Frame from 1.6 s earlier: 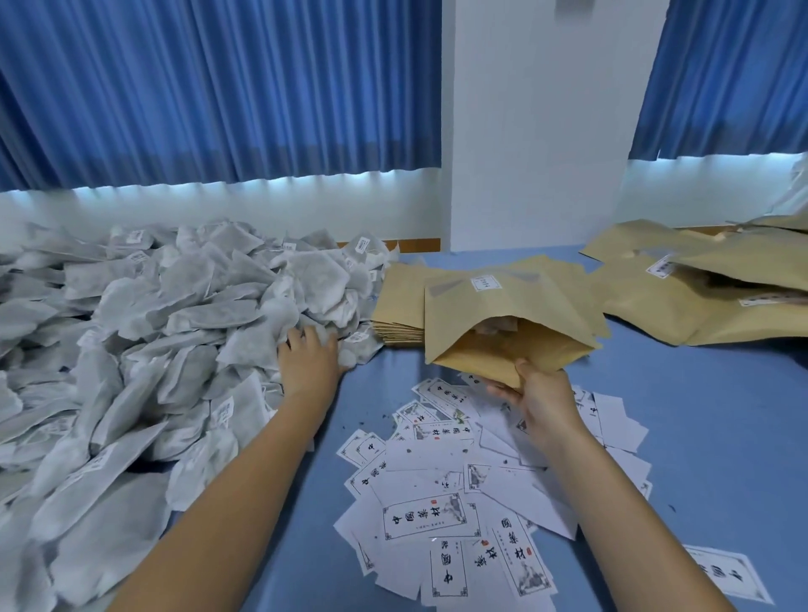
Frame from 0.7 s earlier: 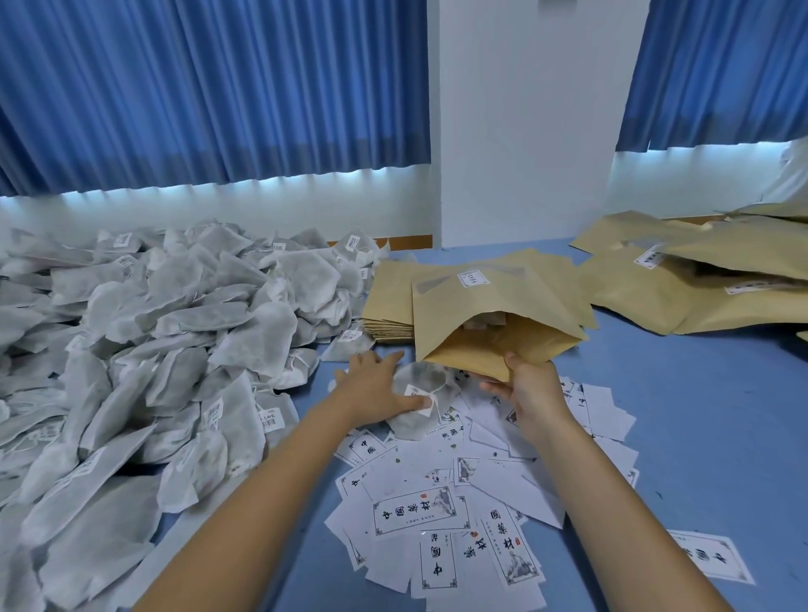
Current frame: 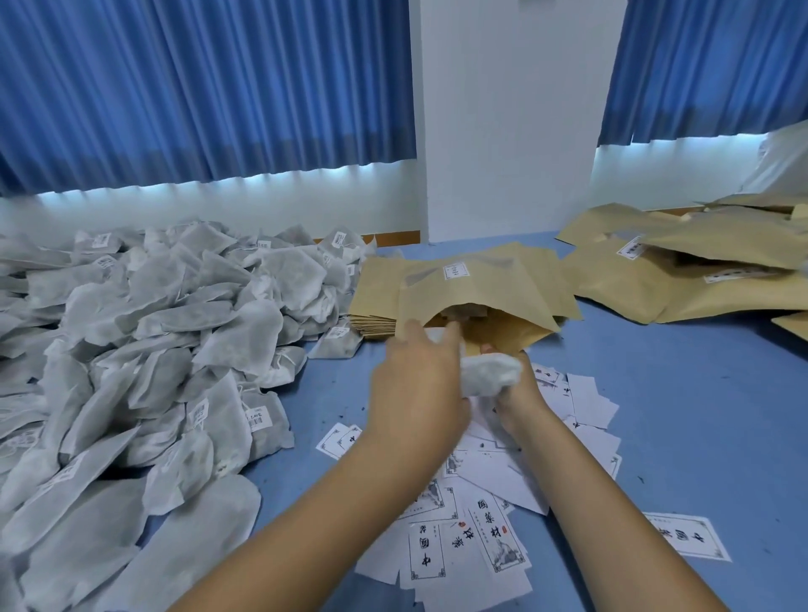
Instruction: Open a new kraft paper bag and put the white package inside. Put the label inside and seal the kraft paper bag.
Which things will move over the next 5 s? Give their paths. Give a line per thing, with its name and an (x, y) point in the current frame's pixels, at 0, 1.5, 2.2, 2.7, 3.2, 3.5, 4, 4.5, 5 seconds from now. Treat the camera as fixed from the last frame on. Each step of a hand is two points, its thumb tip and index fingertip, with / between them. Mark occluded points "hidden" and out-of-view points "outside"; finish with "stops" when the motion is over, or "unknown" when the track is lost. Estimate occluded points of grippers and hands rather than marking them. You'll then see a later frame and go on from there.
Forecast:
kraft paper bag with white sticker: (472, 298) (467, 307) (465, 301) (453, 312) (425, 317) (407, 318) (417, 318) (449, 315) (468, 318)
left hand: (451, 379)/(453, 317) (433, 365)/(446, 376) (477, 366)/(493, 346) (462, 370)/(467, 371) (410, 348)/(407, 348) (391, 343)/(391, 344) (402, 345)/(400, 343) (410, 351)/(411, 360) (442, 360)/(451, 369)
right hand: (482, 362)/(475, 352) (485, 361)/(474, 345) (481, 366)/(480, 361) (473, 334)/(451, 341) (470, 344)/(468, 340) (472, 351)/(471, 356) (473, 352)/(479, 356) (516, 337)/(517, 341) (455, 355)/(458, 351)

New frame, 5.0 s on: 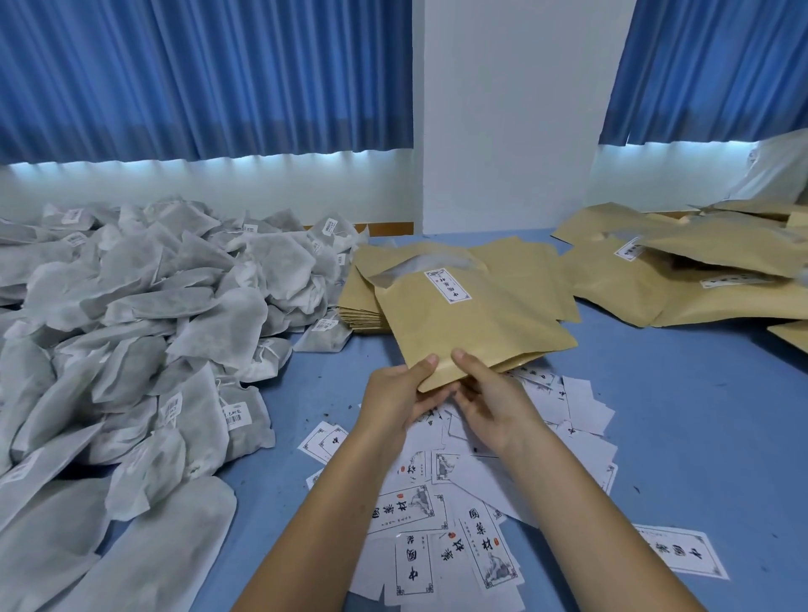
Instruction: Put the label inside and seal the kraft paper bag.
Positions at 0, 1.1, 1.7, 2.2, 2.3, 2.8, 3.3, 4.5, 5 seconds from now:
kraft paper bag with white sticker: (465, 315) (466, 318) (463, 316) (459, 314) (459, 315) (452, 313) (421, 319) outside (799, 263)
left hand: (436, 359)/(445, 369) (429, 360)/(436, 375) (422, 359)/(428, 375) (412, 352)/(416, 367) (412, 353)/(417, 367) (401, 349)/(405, 361) (410, 353)/(405, 349) (733, 275)/(715, 261) (521, 332)/(527, 327)
right hand: (450, 354)/(453, 350) (467, 354)/(479, 346) (486, 346)/(499, 339) (498, 345)/(514, 345) (501, 343)/(512, 342) (524, 339)/(532, 346) (472, 356)/(472, 347) outside (616, 335)/(605, 331)

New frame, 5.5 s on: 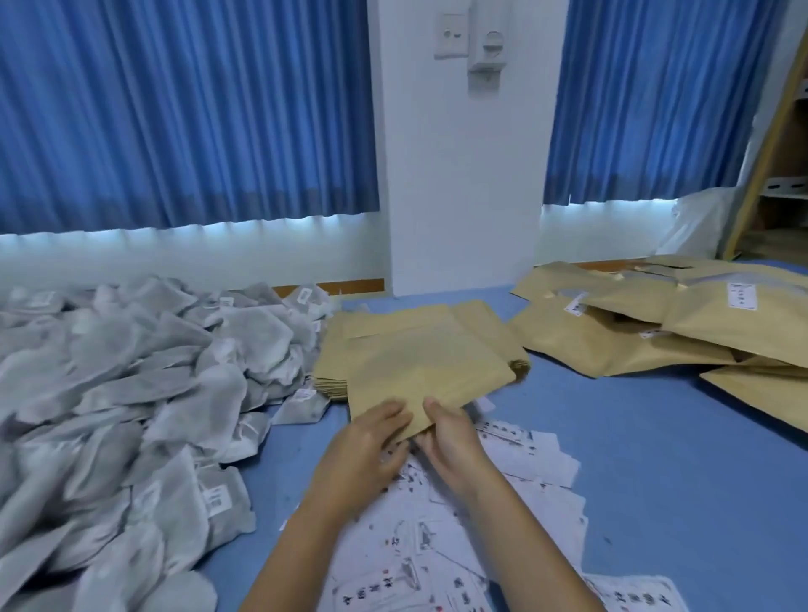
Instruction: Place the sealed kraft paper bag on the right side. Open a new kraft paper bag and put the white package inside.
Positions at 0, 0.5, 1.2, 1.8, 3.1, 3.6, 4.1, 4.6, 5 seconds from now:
plain kraft paper bag: (423, 368) (389, 370) (393, 376) (389, 369) (386, 370) (404, 367) (417, 368) (405, 364) (412, 360)
bunch of white sachets: hidden hidden hidden hidden (211, 415) (255, 380) (268, 385) (386, 446) (371, 408)
left hand: (405, 438)/(410, 408) (395, 426)/(399, 412) (371, 417)/(377, 414) (374, 428)/(377, 421) (269, 411)/(223, 389) (271, 391)/(255, 361) (272, 392)/(270, 374) (374, 459)/(400, 408) (359, 425)/(376, 394)
right hand: (422, 402)/(404, 394) (394, 416)/(377, 421) (400, 411)/(381, 404) (390, 427)/(366, 422) (445, 423)/(445, 412) (449, 413)/(443, 401) (450, 405)/(440, 394) (431, 402)/(419, 400) (442, 419)/(422, 411)

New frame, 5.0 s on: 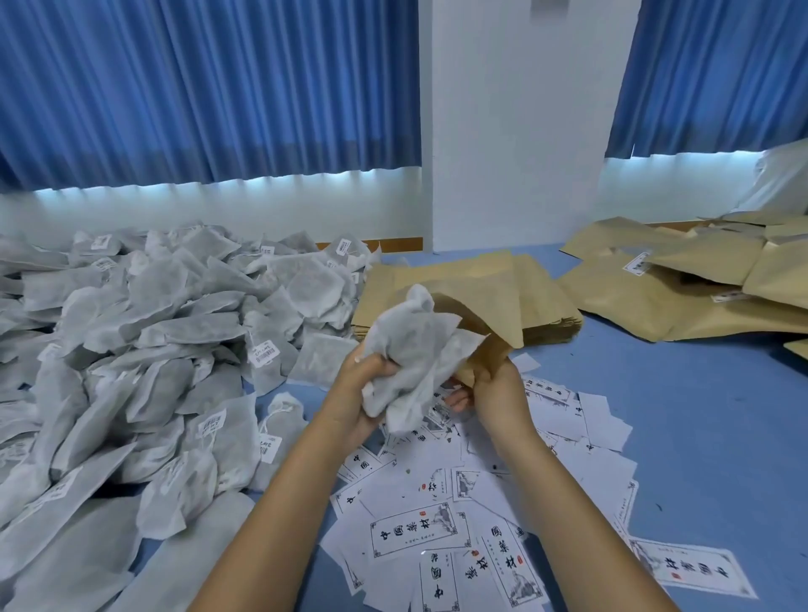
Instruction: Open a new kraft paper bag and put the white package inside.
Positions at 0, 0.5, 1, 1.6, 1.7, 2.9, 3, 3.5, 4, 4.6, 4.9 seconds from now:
plain kraft paper bag: (461, 305) (474, 300) (425, 313) (444, 319) (444, 319) (445, 321) (447, 319) (453, 313) (430, 324) (453, 322) (455, 316)
bunch of white sachets: (414, 356) (428, 337) hidden hidden hidden hidden hidden hidden hidden hidden hidden
bunch of white sachets: (323, 360) (323, 360) (323, 360) (340, 363) (337, 363) (348, 369) (374, 393) (479, 411) (464, 372) (451, 338) (454, 339)
white printed paper label: hidden hidden hidden hidden hidden hidden hidden hidden hidden (438, 440) (467, 379)
left hand: (402, 371)/(418, 342) (426, 334)/(433, 332) (440, 313)/(427, 304) (344, 386)/(342, 357) (334, 383)/(333, 361) (347, 382)/(349, 334) (384, 410)/(370, 357) (469, 401)/(492, 373) (437, 346)/(439, 322) (440, 454)/(434, 426) (443, 368)/(451, 362)
right hand: (484, 374)/(463, 364) (479, 379)/(461, 343) (454, 376)/(435, 358) (475, 366)/(464, 356) (474, 366)/(464, 355) (477, 373)/(466, 371) (478, 371)/(467, 367) (484, 364)/(474, 355) (450, 388)/(437, 374) (478, 378)/(463, 366) (479, 382)/(467, 364)

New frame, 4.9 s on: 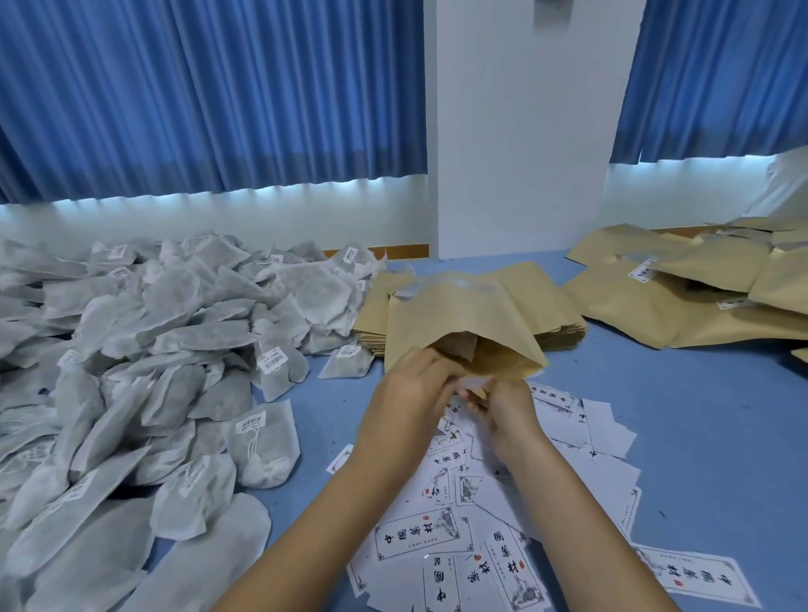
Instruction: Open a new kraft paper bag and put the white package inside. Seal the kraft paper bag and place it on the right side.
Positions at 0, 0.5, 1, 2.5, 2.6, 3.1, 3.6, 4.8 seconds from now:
plain kraft paper bag: (458, 323) (454, 321) (455, 324) (419, 337) (420, 337) (423, 337) (426, 339) (461, 339)
left hand: (446, 374)/(453, 369) (441, 354)/(442, 344) (480, 347)/(467, 340) (401, 365)/(394, 364) (403, 365)/(397, 364) (404, 366)/(401, 365) (408, 369)/(403, 365) (437, 388)/(434, 391)
right hand: (483, 388)/(471, 370) (476, 385)/(464, 374) (462, 369)/(447, 361) (486, 369)/(486, 379) (487, 372)/(488, 382) (474, 372)/(482, 376) (461, 371)/(470, 368) (446, 380)/(448, 383)

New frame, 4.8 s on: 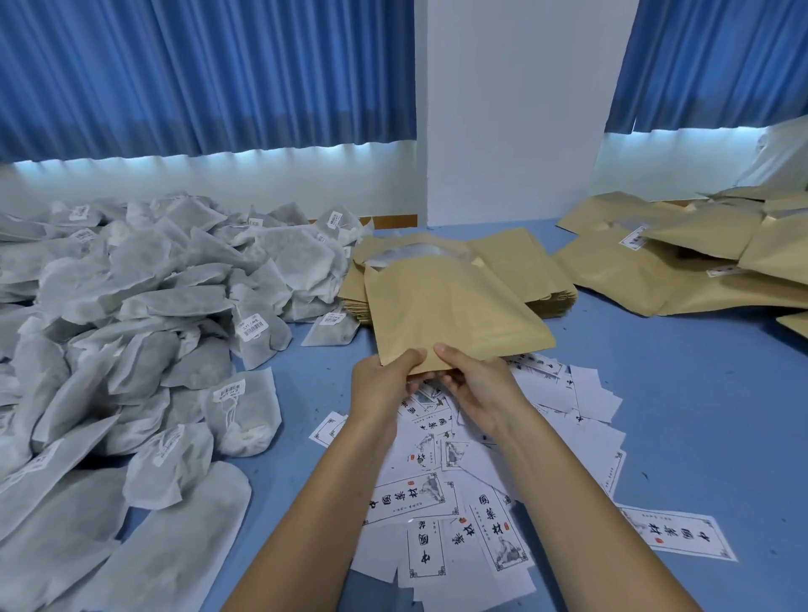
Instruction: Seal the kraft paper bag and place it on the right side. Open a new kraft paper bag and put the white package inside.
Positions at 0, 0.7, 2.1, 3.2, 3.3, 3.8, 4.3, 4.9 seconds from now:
plain kraft paper bag: (449, 307) (448, 305) (457, 281) (632, 207) stops
kraft paper bag with white sticker: (518, 264) (518, 264) hidden (505, 257) (502, 253) (455, 277) (415, 285) (392, 289)
left hand: (423, 355)/(421, 357) (401, 340)/(409, 351) (386, 303)/(383, 298) (495, 313)/(500, 305) (480, 311)/(496, 297) (453, 365)/(456, 342) (434, 360)/(441, 334) (411, 345)/(406, 352)
right hand: (433, 347)/(436, 349) (449, 341)/(459, 329) (537, 320)/(514, 314) (587, 326)/(570, 322) (566, 311)/(548, 317) (451, 339)/(435, 337) (428, 356)/(414, 344) (439, 355)/(423, 369)

